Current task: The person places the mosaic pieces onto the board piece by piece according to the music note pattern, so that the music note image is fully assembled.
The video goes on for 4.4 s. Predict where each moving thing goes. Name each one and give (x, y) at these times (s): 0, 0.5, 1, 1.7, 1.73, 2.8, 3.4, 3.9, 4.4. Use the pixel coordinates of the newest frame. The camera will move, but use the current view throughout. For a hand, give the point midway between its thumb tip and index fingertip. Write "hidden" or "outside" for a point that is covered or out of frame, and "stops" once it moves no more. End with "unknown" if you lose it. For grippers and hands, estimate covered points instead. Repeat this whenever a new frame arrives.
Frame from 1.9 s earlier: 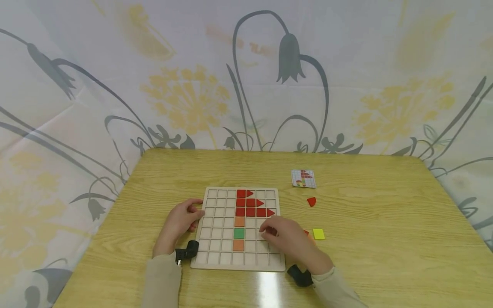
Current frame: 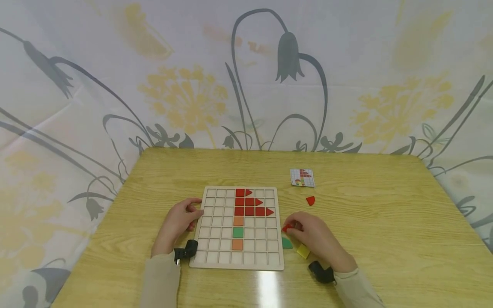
red quarter-circle tile: (288, 228) (258, 236) (236, 255) stops
right hand: (287, 228) (258, 233) (238, 252) (236, 256) (236, 255) (269, 240) (307, 228) (315, 232) (312, 227)

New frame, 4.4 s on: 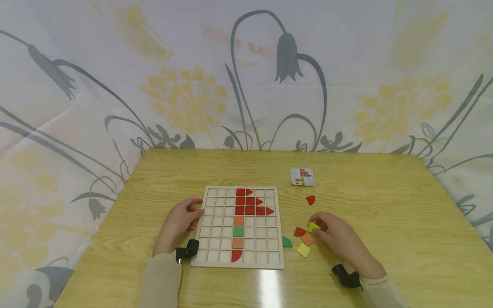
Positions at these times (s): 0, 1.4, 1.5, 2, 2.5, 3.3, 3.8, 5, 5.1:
yellow square tile: (313, 228) (223, 257) stops
right hand: (312, 226) (225, 255) (225, 254) (227, 250) (235, 246) (275, 243) (295, 247) (302, 249) (298, 245)

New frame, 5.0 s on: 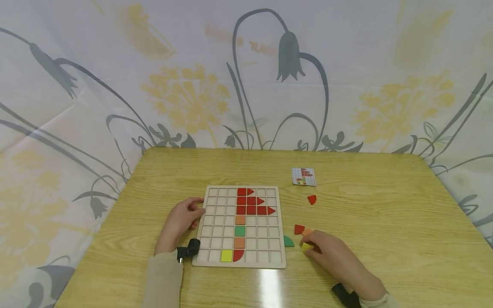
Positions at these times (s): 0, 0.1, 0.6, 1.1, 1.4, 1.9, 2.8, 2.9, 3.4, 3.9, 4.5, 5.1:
yellow square tile: (307, 246) (301, 246) (261, 236) (232, 239) (227, 241) stops
red quarter-circle tile: (299, 229) (299, 229) (299, 229) (299, 229) (299, 229) (299, 229) (299, 229) (299, 229) (299, 229) (300, 231) (287, 227) (287, 228)
right hand: (304, 248) (300, 245) (261, 235) (234, 233) (230, 236) (230, 238) (272, 221) (277, 220) (295, 223) (298, 230) (289, 227) (287, 229)

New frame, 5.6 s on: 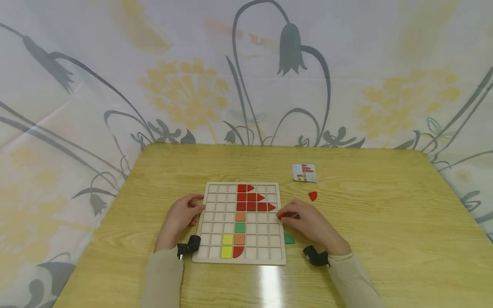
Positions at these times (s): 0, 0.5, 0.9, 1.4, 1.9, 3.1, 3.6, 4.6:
red quarter-circle tile: (283, 216) (253, 217) (230, 225) (227, 228) stops
right hand: (280, 218) (251, 216) (231, 221) (228, 227) (235, 216) (300, 194) (316, 193) (312, 202)

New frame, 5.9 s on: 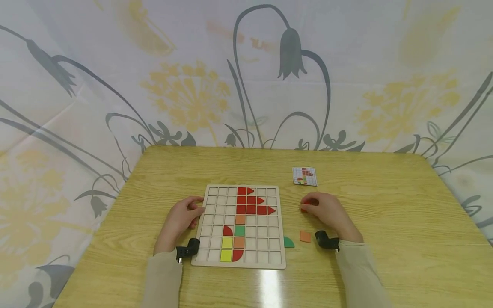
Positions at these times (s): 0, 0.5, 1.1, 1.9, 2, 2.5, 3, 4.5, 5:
red quarter-circle tile: (307, 204) (277, 212) (241, 218) (217, 231) stops
right hand: (302, 205) (276, 210) (242, 216) (220, 226) (220, 228) (219, 224) (230, 219) (278, 220) (294, 226)

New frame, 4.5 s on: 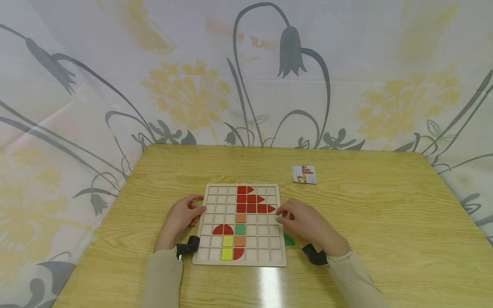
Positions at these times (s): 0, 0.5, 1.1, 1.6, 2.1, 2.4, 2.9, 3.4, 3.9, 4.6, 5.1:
orange square tile: hidden hidden (305, 233) (303, 232) (298, 228) (294, 224) (286, 222) (267, 222) (240, 226) (216, 237) (215, 240)
right hand: (278, 218) (294, 224) (304, 232) (303, 232) (297, 228) (294, 221) (285, 221) (268, 221) (242, 224) (218, 234) (220, 237)

